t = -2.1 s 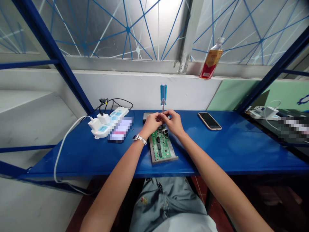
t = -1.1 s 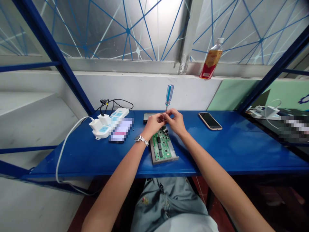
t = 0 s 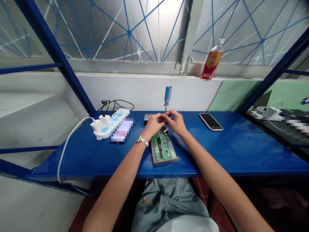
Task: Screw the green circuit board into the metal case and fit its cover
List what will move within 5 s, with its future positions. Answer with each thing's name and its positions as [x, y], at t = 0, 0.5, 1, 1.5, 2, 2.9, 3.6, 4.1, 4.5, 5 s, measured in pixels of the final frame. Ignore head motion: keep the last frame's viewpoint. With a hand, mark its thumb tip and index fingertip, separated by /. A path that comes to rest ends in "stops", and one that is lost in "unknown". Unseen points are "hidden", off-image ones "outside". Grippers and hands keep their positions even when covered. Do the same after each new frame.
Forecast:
blue-handled screwdriver: [167, 103] [165, 102] [168, 103] [167, 103] [167, 101] [168, 103] [181, 100] [196, 119] [199, 120] [204, 120]
metal case with green circuit board: [163, 146] [163, 146] [163, 146] [163, 146] [163, 146] [163, 146] [163, 146] [163, 145] [159, 141] [161, 145]
left hand: [167, 122]/[165, 121] [168, 120]/[166, 122] [165, 122]/[167, 124] [166, 122]/[167, 123] [169, 121]/[168, 122] [167, 121]/[169, 123] [165, 121]/[167, 120] [153, 156]/[155, 152] [176, 147]/[171, 142] [177, 134]/[173, 134]
right hand: [164, 115]/[166, 118] [164, 114]/[163, 114] [163, 113]/[167, 118] [161, 112]/[168, 118] [163, 105]/[163, 107] [162, 103]/[170, 107] [179, 99]/[178, 100] [199, 113]/[195, 115] [201, 113]/[198, 115] [211, 111]/[205, 116]

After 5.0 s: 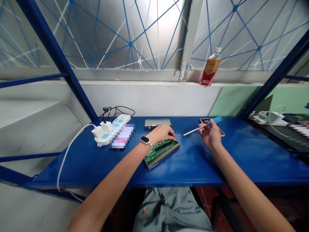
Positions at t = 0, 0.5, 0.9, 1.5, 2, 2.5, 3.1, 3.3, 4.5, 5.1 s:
blue-handled screwdriver: [205, 126] [198, 127] [180, 125] [180, 127] [171, 125] [170, 126] [152, 125] [150, 125] [175, 123] [176, 123]
left hand: [178, 140]/[174, 140] [157, 128]/[155, 131] [136, 125]/[137, 126] [134, 136]/[135, 137] [132, 131]/[135, 131] [134, 135]/[133, 136] [132, 126]/[132, 127] [132, 126]/[132, 128] [150, 133]/[150, 134] [151, 135]/[151, 136]
right hand: [211, 117]/[206, 122] [202, 119]/[199, 124] [182, 120]/[180, 122] [181, 121]/[180, 124] [171, 121]/[169, 124] [170, 121]/[169, 125] [151, 121]/[150, 124] [149, 121]/[148, 124] [177, 117]/[175, 120] [176, 117]/[174, 121]

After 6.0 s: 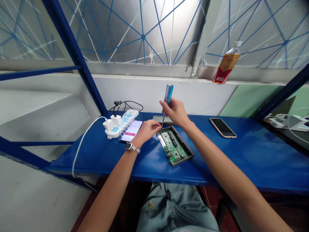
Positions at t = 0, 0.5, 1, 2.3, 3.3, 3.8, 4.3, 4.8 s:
left hand: [161, 128]/[161, 128] [161, 129]/[161, 129] [161, 129]/[161, 129] [165, 126]/[163, 127] [166, 126]/[164, 126] [166, 125]/[166, 125] [167, 126]/[163, 125] [165, 125]/[163, 125]
right hand: [160, 102]/[164, 107] [158, 105]/[162, 110] [158, 106]/[161, 111] [159, 116]/[165, 118] [159, 117]/[166, 121] [162, 117]/[159, 116] [161, 116]/[164, 118] [158, 114]/[162, 114]

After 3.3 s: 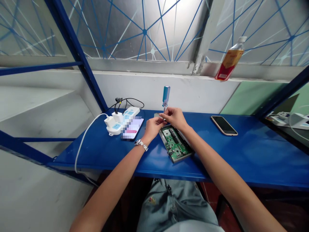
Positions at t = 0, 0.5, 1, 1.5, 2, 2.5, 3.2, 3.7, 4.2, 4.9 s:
blue-handled screwdriver: [165, 104] [164, 104] [164, 103] [164, 104] [167, 104] [164, 104] [165, 103] [168, 104] [198, 127] [202, 138]
gray metal cover: [157, 115] [157, 115] [157, 115] [157, 115] [157, 115] [157, 115] [157, 115] [157, 115] [157, 115] [168, 117]
left hand: [167, 123]/[165, 123] [167, 123]/[167, 122] [168, 123]/[164, 122] [166, 122]/[164, 123] [165, 123]/[167, 122] [164, 122]/[166, 122] [166, 123]/[167, 123] [164, 129]/[166, 127] [169, 128]/[165, 126] [178, 138]/[177, 136]
right hand: [160, 114]/[167, 118] [164, 114]/[160, 113] [162, 113]/[165, 115] [159, 111]/[163, 111] [161, 107]/[169, 108] [162, 106]/[163, 108] [161, 105]/[170, 108] [162, 104]/[168, 105] [188, 121]/[192, 123] [178, 123]/[176, 117]

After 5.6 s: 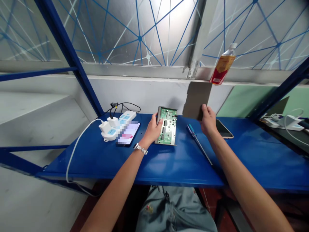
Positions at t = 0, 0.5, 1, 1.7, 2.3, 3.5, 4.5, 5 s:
metal case with green circuit board: [167, 126] [158, 125] [158, 126] [159, 125] [164, 125] [182, 118] [166, 131] [169, 132]
gray metal cover: [197, 101] [172, 124] [171, 125] [170, 125] [172, 123] [181, 117] [166, 131] [169, 132]
left hand: [162, 119]/[159, 113] [154, 116]/[155, 115] [155, 116]/[156, 116] [155, 117]/[157, 114] [158, 117]/[161, 119] [148, 131]/[149, 130] [159, 122]/[158, 122] [162, 123]/[161, 124]
right hand: [201, 104]/[197, 108] [179, 124]/[174, 126] [179, 125]/[174, 127] [178, 126]/[172, 128] [181, 123]/[177, 125] [188, 122]/[187, 118] [168, 138]/[162, 135] [192, 135]/[197, 137]

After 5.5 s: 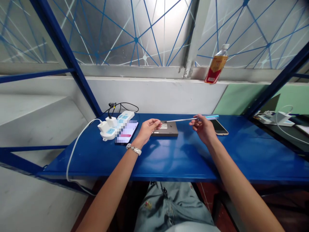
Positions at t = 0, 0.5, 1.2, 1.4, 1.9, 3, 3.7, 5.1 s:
blue-handled screwdriver: [193, 119] [190, 120] [193, 120] [196, 115] [202, 115] [199, 117] [204, 108] [174, 109]
left hand: [161, 121]/[160, 123] [159, 120]/[158, 121] [162, 122]/[161, 123] [169, 128]/[167, 128] [165, 122]/[166, 123] [166, 122]/[165, 123] [169, 127]/[169, 127] [171, 130]/[171, 130]
right hand: [198, 114]/[195, 117] [193, 115]/[189, 119] [195, 115]/[191, 118] [191, 116]/[189, 116] [195, 115]/[195, 116] [191, 115]/[187, 119] [194, 108]/[189, 117] [168, 115]/[176, 123]

